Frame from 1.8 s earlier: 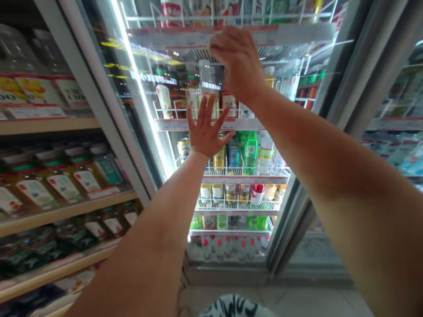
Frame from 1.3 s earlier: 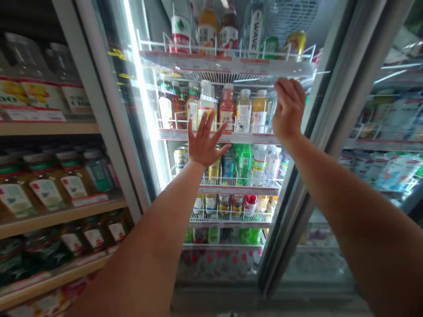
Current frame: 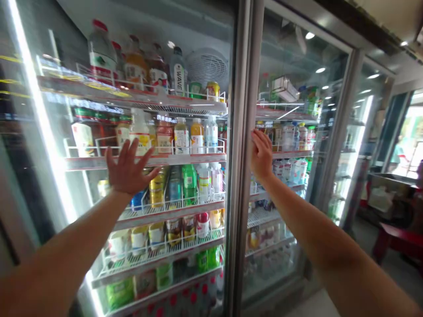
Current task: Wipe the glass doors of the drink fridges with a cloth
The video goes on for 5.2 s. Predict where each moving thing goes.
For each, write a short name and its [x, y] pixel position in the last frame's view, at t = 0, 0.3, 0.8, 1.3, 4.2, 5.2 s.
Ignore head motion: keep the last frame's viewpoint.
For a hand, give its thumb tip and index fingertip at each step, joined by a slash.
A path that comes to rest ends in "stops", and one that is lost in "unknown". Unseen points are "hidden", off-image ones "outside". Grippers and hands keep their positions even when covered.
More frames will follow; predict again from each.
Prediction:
crumpled beige cleaning cloth: [210, 161] [207, 165] [201, 172] [171, 161] hidden [97, 116]
left hand: [162, 166]/[155, 147] [161, 166]/[154, 147] [205, 192]/[207, 177] [172, 168]/[178, 159] [153, 163]/[157, 150] [114, 141]/[110, 117]
right hand: [252, 146]/[244, 133] [216, 155]/[209, 140] [203, 179]/[211, 158] [193, 176]/[194, 158] [175, 162]/[177, 147] [168, 162]/[169, 146]

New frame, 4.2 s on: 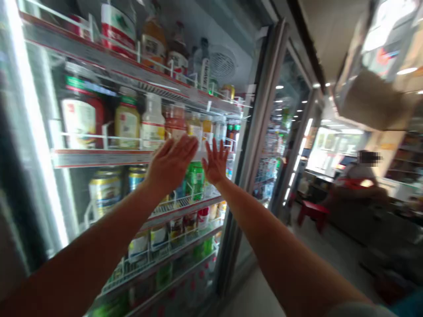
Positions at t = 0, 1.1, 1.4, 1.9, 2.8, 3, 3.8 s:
crumpled beige cleaning cloth: hidden [153, 104] [167, 103] [159, 111] [190, 132] [137, 76] [185, 102]
left hand: [199, 160]/[204, 148] [163, 134]/[165, 108] [173, 134]/[180, 117] [181, 128]/[189, 108] [188, 135]/[204, 127] [153, 110]/[151, 85] [188, 124]/[195, 108]

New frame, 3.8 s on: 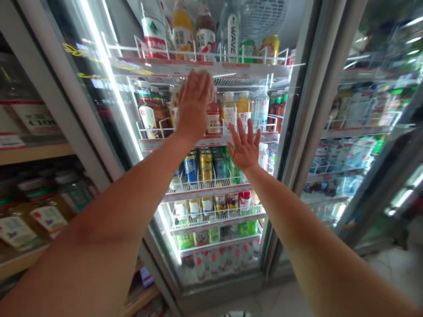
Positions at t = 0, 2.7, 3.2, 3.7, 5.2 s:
crumpled beige cleaning cloth: [202, 81] hidden [214, 138] [213, 157] [195, 143]
right hand: [227, 142]/[228, 126] [244, 167]/[244, 147] [244, 166]/[244, 149] [244, 166]/[243, 150] [207, 177]/[207, 159]

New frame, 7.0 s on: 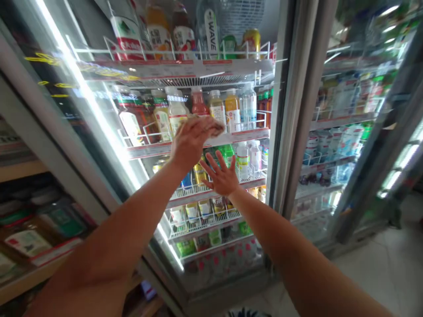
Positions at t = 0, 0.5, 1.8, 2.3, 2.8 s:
crumpled beige cleaning cloth: [206, 126] [184, 142] [195, 157] [182, 142] [174, 119]
left hand: [208, 131]/[216, 128] [180, 148]/[189, 143] [187, 150]/[197, 149] [183, 149]/[191, 146] [175, 139]/[185, 131]
right hand: [201, 179]/[198, 162] [205, 128]/[206, 105] [207, 125]/[206, 103] stops

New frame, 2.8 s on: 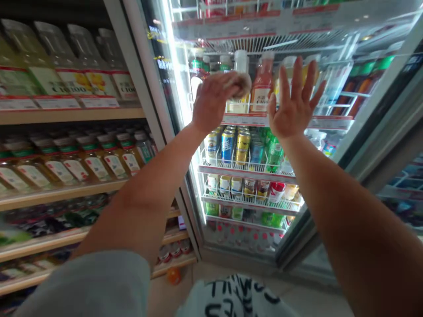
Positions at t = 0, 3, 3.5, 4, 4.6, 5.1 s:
crumpled beige cleaning cloth: [238, 84] hidden hidden [312, 18] [282, 21] [278, 15]

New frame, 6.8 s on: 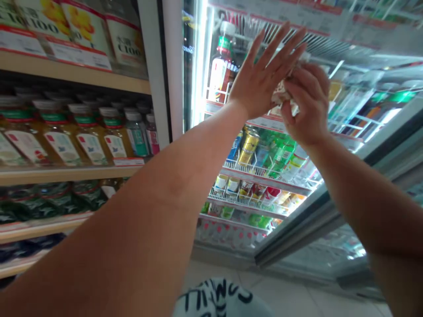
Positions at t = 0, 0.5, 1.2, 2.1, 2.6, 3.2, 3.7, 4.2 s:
crumpled beige cleaning cloth: [286, 90] [342, 45] [302, 67] [374, 24] [304, 66] [354, 37] [308, 72] [309, 80]
left hand: [295, 89]/[306, 46] [287, 99]/[309, 46] [294, 88]/[305, 46] [285, 91]/[306, 44] [293, 91]/[310, 47] [290, 94]/[309, 46] [293, 92]/[317, 39] [291, 93]/[327, 33]
right hand: [303, 86]/[292, 67] [308, 89]/[294, 70] [372, 25]/[344, 17] [335, 67]/[332, 43] [317, 75]/[300, 66] [334, 65]/[328, 44] [317, 84]/[310, 63] [314, 91]/[306, 68]

